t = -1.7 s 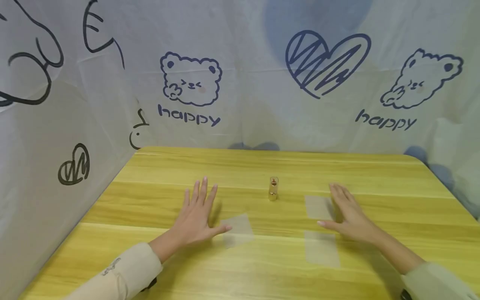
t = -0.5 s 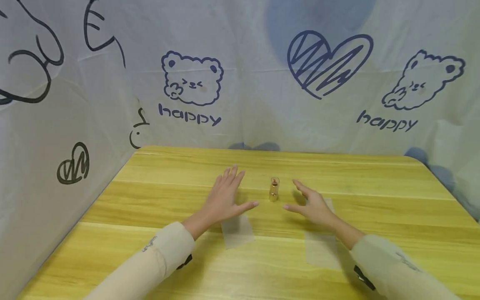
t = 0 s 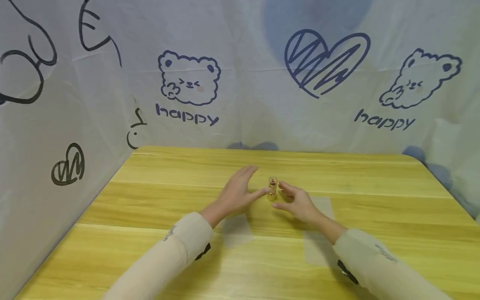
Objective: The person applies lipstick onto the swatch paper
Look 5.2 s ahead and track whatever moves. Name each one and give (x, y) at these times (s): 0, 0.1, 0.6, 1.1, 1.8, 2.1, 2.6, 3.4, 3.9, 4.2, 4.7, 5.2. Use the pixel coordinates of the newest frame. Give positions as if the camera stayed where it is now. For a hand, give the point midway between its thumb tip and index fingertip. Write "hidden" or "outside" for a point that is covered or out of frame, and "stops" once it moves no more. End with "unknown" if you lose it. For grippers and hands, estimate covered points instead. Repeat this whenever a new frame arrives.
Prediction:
gold lipstick tube: (272, 194) (272, 194) (273, 196) (273, 196) (273, 200) (272, 203) (275, 206) (275, 215) stops
clear lipstick cap: (273, 182) (273, 182) (273, 182) (273, 182) (271, 184) (270, 186) (267, 192) (262, 211) (260, 218) stops
left hand: (261, 176) (264, 175) (270, 173) (271, 179) (271, 180) (269, 182) (265, 186) (257, 207) (255, 215) (259, 213) (266, 216) (267, 216)
right hand: (273, 190) (272, 189) (268, 190) (267, 192) (268, 197) (268, 199) (270, 204) (272, 214) stops

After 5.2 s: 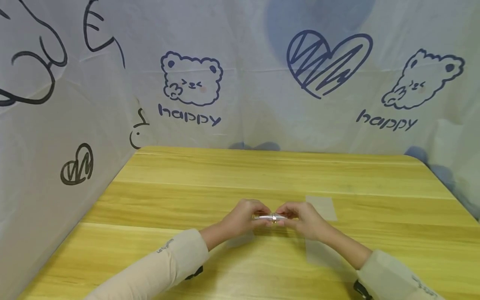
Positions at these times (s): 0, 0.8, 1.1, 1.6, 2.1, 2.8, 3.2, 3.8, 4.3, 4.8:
gold lipstick tube: (276, 218) (277, 221) (277, 220) (279, 222) (282, 217) (290, 206) (290, 204) stops
clear lipstick cap: (262, 217) (264, 221) (264, 221) (264, 221) (260, 216) (257, 190) (257, 183) (253, 183) stops
left hand: (269, 216) (268, 219) (268, 221) (267, 220) (263, 213) (258, 190) (258, 182) (252, 180) (251, 181) (249, 168)
right hand: (274, 217) (274, 219) (274, 219) (275, 219) (281, 216) (289, 206) (288, 203) stops

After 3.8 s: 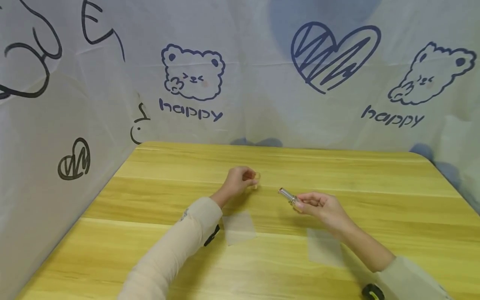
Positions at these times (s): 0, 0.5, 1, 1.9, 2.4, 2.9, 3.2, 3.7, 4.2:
gold lipstick tube: (293, 199) (291, 199) (292, 199) (285, 197) (279, 201) (278, 200) stops
left hand: (254, 177) (253, 178) (251, 165) (270, 188) (272, 192) (273, 192) (275, 192) (277, 192) (277, 196)
right hand: (290, 199) (290, 199) (291, 199) (284, 197) (279, 201) (276, 202) (273, 203) (272, 205) (271, 207)

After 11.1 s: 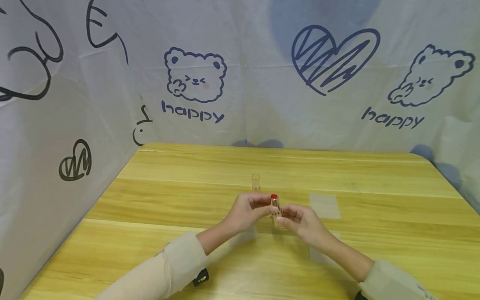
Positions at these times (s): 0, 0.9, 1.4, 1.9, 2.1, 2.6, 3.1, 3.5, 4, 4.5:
gold lipstick tube: (276, 210) (273, 200) (266, 196) (260, 197) (257, 199) (247, 207) (243, 212) (240, 214) (238, 215) (236, 215)
left hand: (274, 202) (234, 209) (232, 220) stops
right hand: (272, 213) (270, 202) (264, 198) (258, 197) (254, 198) (246, 205) (241, 208) (238, 210) (235, 210) (233, 211)

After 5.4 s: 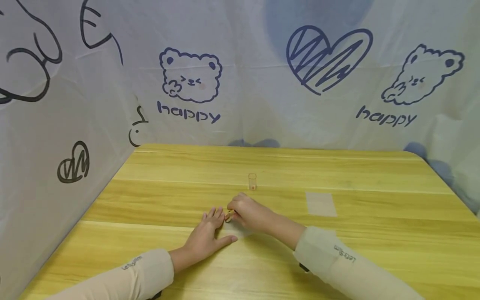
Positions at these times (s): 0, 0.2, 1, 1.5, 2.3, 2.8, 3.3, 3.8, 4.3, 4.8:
gold lipstick tube: (231, 216) (231, 216) (232, 216) (234, 216) (238, 219) (240, 220) (243, 221) (246, 222) (248, 223) (251, 226)
right hand: (229, 211) (229, 211) (230, 212) (231, 212) (235, 214) (238, 215) (241, 217) (245, 218) (247, 219) (251, 221)

